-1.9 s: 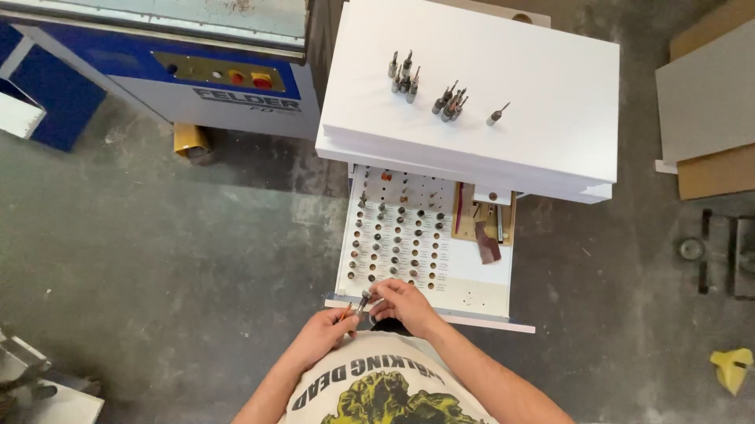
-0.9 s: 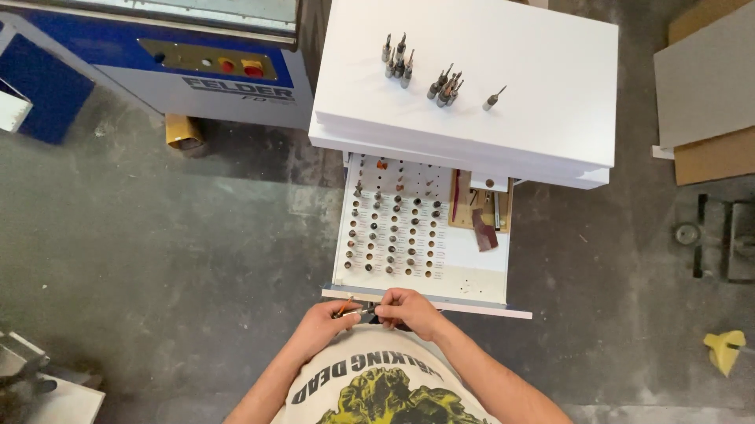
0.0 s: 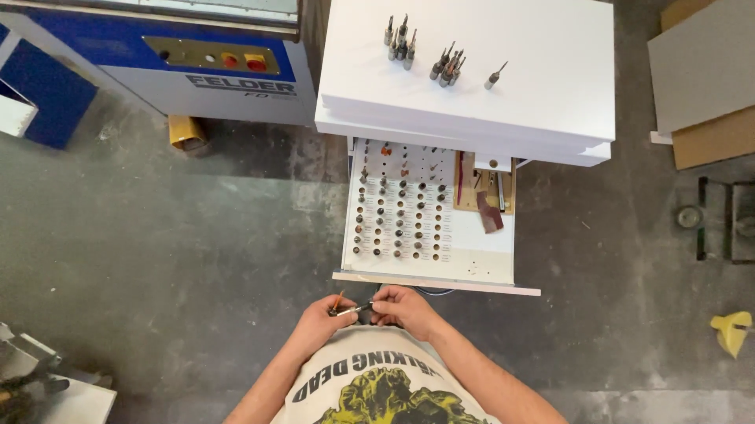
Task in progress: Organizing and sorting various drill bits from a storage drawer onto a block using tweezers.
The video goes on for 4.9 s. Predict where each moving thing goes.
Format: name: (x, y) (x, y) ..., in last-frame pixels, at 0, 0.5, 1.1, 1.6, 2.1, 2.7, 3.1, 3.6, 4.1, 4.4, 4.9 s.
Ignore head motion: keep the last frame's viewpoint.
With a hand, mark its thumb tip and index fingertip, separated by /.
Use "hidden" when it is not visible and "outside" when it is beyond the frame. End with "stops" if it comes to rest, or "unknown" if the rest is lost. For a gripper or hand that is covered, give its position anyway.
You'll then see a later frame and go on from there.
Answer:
orange drill bit with metal shank: (337, 302) (338, 305) (337, 324) (340, 332) (338, 324) (345, 304) (316, 283) (309, 284) (300, 262) (326, 246) (338, 250)
silver boring bit with wide dark head: (357, 309) (363, 312) (358, 330) (360, 342) (360, 337) (366, 311) (341, 274) (331, 269) (318, 244) (348, 234) (366, 223)
steel boring bit with dark cutter: (360, 199) (360, 199) (360, 199) (360, 199) (360, 199) (360, 199) (360, 199) (360, 197) (349, 239) (349, 269) (348, 281)
left hand: (356, 313)/(355, 309) (351, 311)/(353, 325) (350, 328)/(348, 351) (353, 337)/(347, 357) (352, 327)/(348, 349) (361, 308)/(357, 326) (328, 282)/(338, 279) (323, 281)/(329, 276) (315, 256)/(317, 252) (340, 244)/(344, 240) (352, 248)/(358, 247)
right hand: (374, 305)/(373, 304) (370, 313)/(369, 296) (363, 333)/(368, 323) (368, 326)/(377, 347) (362, 340)/(364, 315) (372, 300)/(379, 317) (369, 207)/(368, 202) (359, 200)/(363, 198) (358, 229)/(354, 227) (359, 264)/(357, 256) (376, 217)/(374, 214)

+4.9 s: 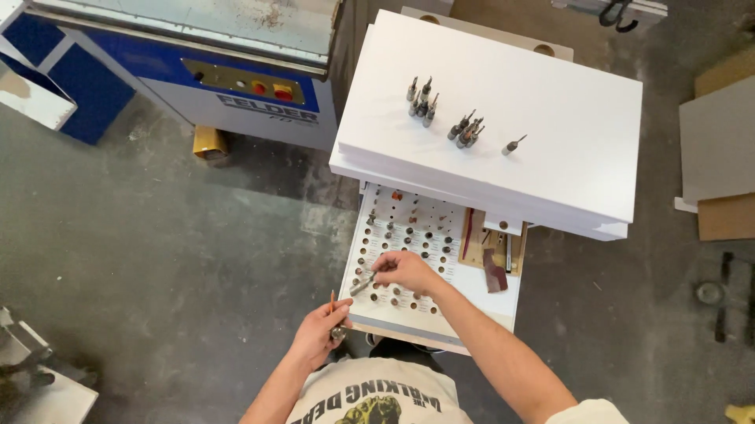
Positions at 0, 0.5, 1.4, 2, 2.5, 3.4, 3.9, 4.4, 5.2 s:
orange drill bit with metal shank: (332, 304) (282, 334) (312, 317) (340, 336) (318, 353) (283, 365) (282, 360) (281, 359) (308, 332)
silver boring bit with wide dark head: (362, 284) (371, 233) (365, 240) stops
steel boring bit with dark cutter: (337, 334) (301, 359) (338, 338) (363, 345) (333, 359) (299, 369) (300, 363) (300, 362) (333, 329)
short dark bit with silver shank: (361, 260) (361, 260) (361, 260) (361, 260) (361, 260) (360, 270) (350, 249) (365, 250) (363, 251)
left hand: (345, 305)/(352, 301) (297, 330)/(306, 326) (327, 314)/(331, 321) (359, 349)/(355, 352) (335, 363)/(336, 361) (301, 373)/(304, 367) (299, 366)/(303, 360) (298, 364)/(302, 359) (325, 339)/(329, 336)
right hand: (374, 278)/(372, 273) (372, 234)/(369, 231) (347, 342)/(340, 331) (372, 343)/(373, 351) (371, 312)/(372, 319) (355, 274)/(360, 282) (358, 251)/(357, 248) (368, 251)/(368, 256) (337, 333)/(333, 323)

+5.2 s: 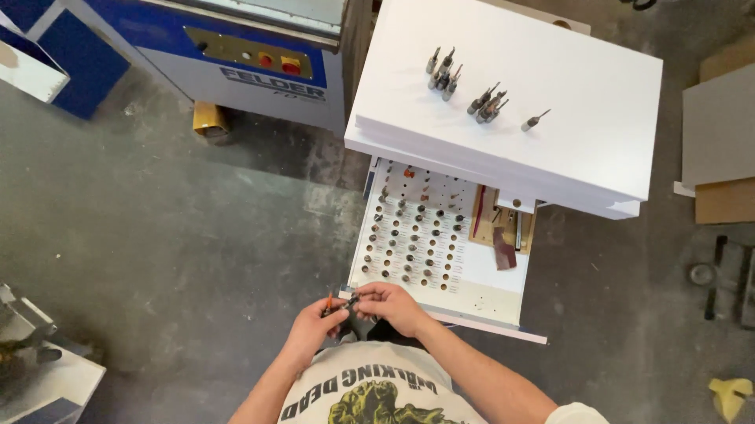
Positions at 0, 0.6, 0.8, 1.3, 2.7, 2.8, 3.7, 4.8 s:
orange drill bit with metal shank: (328, 305) (324, 294) (302, 308) (286, 329) (358, 335) (368, 348) (379, 302) (373, 314)
steel boring bit with dark cutter: (350, 303) (383, 252) (373, 249) stops
left hand: (346, 311)/(349, 309) (337, 296)/(342, 294) (314, 310)/(320, 307) (297, 329)/(304, 324) (360, 355)/(365, 341) (365, 368)/(372, 351) (382, 311)/(389, 313) (379, 322)/(384, 320)
right hand: (358, 306)/(353, 297) (394, 250)/(393, 257) (381, 246)/(381, 249) (365, 253)/(373, 264) (384, 360)/(377, 354) (383, 362)/(387, 342) (508, 216)/(503, 227) (503, 115)/(503, 119)

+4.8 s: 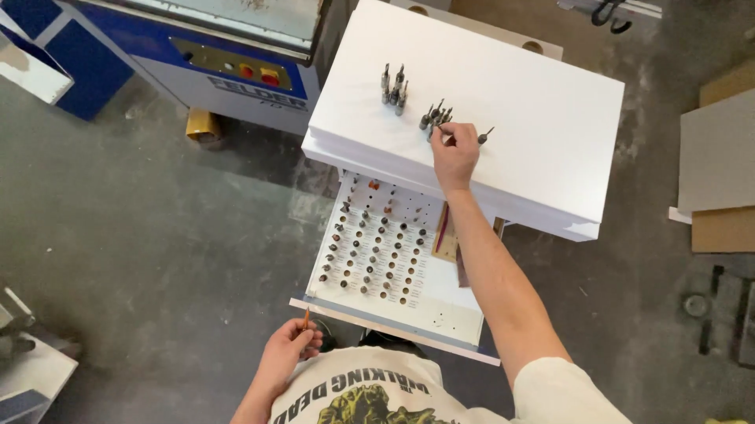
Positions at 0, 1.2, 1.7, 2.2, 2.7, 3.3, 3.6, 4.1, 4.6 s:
orange drill bit with metal shank: (306, 320) (297, 353) (312, 309) (319, 285) (325, 285) (276, 299) (250, 324) (253, 327) (261, 320)
orange drill bit with dark shank: (438, 132) (315, 356) (340, 313) (348, 286) (351, 292) (365, 233) (361, 234) (357, 240) (375, 243)
left hand: (309, 328)/(317, 328) (310, 366)/(316, 368) (327, 327)/(331, 316) (333, 293)/(337, 291) (338, 294)/(343, 298) (286, 302)/(296, 300) (262, 326)/(271, 321) (263, 327)/(273, 323) (271, 322)/(281, 318)
right hand: (440, 130)/(438, 134) (320, 342)/(322, 349) (351, 299)/(350, 301) (366, 281)/(361, 274) (367, 284)/(367, 283) (378, 230)/(374, 231) (368, 233)/(364, 239) (363, 236)/(358, 244) (393, 205)/(392, 224)

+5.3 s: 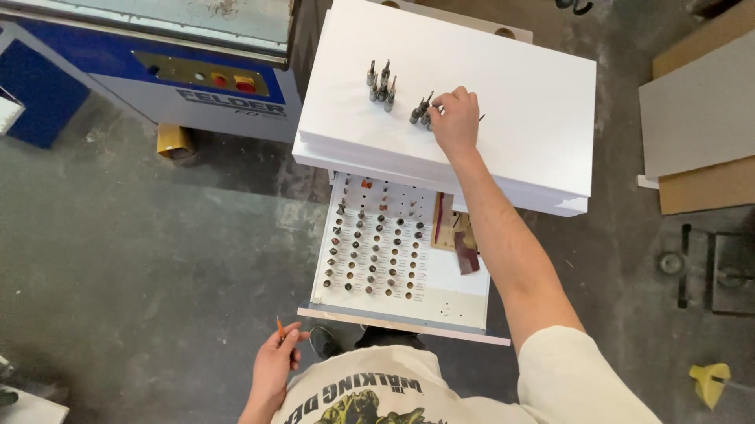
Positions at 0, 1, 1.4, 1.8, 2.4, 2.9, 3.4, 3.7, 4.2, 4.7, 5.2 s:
orange drill bit with metal shank: (281, 330) (328, 321) (333, 325) (331, 330) (333, 337) (332, 343) (328, 349) (329, 350) (328, 346) stops
slim steel drill bit: (439, 114) (347, 335) (348, 333) (342, 338) (343, 346) (341, 353) (342, 358) (342, 360) (344, 352) stops
thin gray drill bit: (444, 111) (358, 325) (357, 329) (354, 336) (353, 344) (351, 351) (350, 359) (350, 361) (351, 351) hidden hidden
left hand: (292, 331)/(299, 323) (344, 328)/(351, 325) (347, 335)/(353, 333) (345, 344)/(352, 342) (344, 352)/(352, 350) (344, 360)/(351, 354) (340, 365)/(346, 359) (340, 368)/(344, 357) (337, 358)/(346, 352) (342, 363)/(346, 351) (345, 359)/(348, 351)
right hand: (433, 107)/(433, 107) (354, 310)/(359, 311) (352, 313)/(353, 313) (348, 319)/(354, 324) (352, 329)/(346, 327) (351, 338)/(351, 340) (349, 342)/(357, 352) (349, 347)/(358, 357) (357, 345)/(354, 334) (359, 339)/(357, 338) (360, 333)/(366, 340)

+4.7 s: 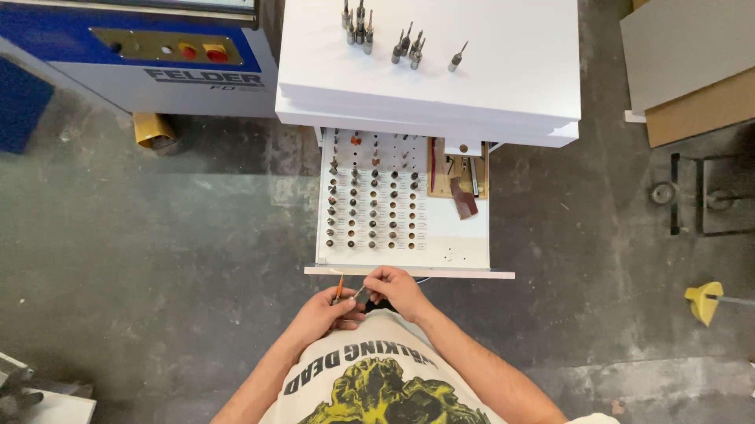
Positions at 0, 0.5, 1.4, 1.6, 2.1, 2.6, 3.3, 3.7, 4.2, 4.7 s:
orange drill bit with metal shank: (339, 289) (340, 287) (343, 278) (345, 275) (344, 270) (346, 258) (344, 251) (340, 253) (333, 257) (329, 252)
slim steel drill bit: (355, 296) (357, 291) (351, 298) (350, 294) (342, 280) (345, 268) (337, 252) (333, 254) (326, 257) (324, 261)
thin gray drill bit: hidden hidden (358, 282) (359, 279) (357, 272) (360, 260) (400, 236) (419, 228) (415, 221) (412, 218)
left hand: (353, 303)/(356, 294) (356, 300)/(357, 294) (359, 289)/(358, 292) (360, 286)/(359, 288) (363, 284)/(355, 282) (365, 271)/(355, 271) (349, 261)/(357, 263) (353, 258)/(361, 260) (342, 259)/(354, 262) (342, 260)/(345, 256)
right hand: (367, 281)/(365, 281) (367, 275)/(374, 281) (364, 270)/(367, 277) (363, 269)/(363, 272) (365, 264)/(361, 265) (372, 249)/(373, 256) (401, 234)/(406, 243) (420, 225)/(419, 231) (414, 212)/(413, 218) (409, 227)/(412, 210)

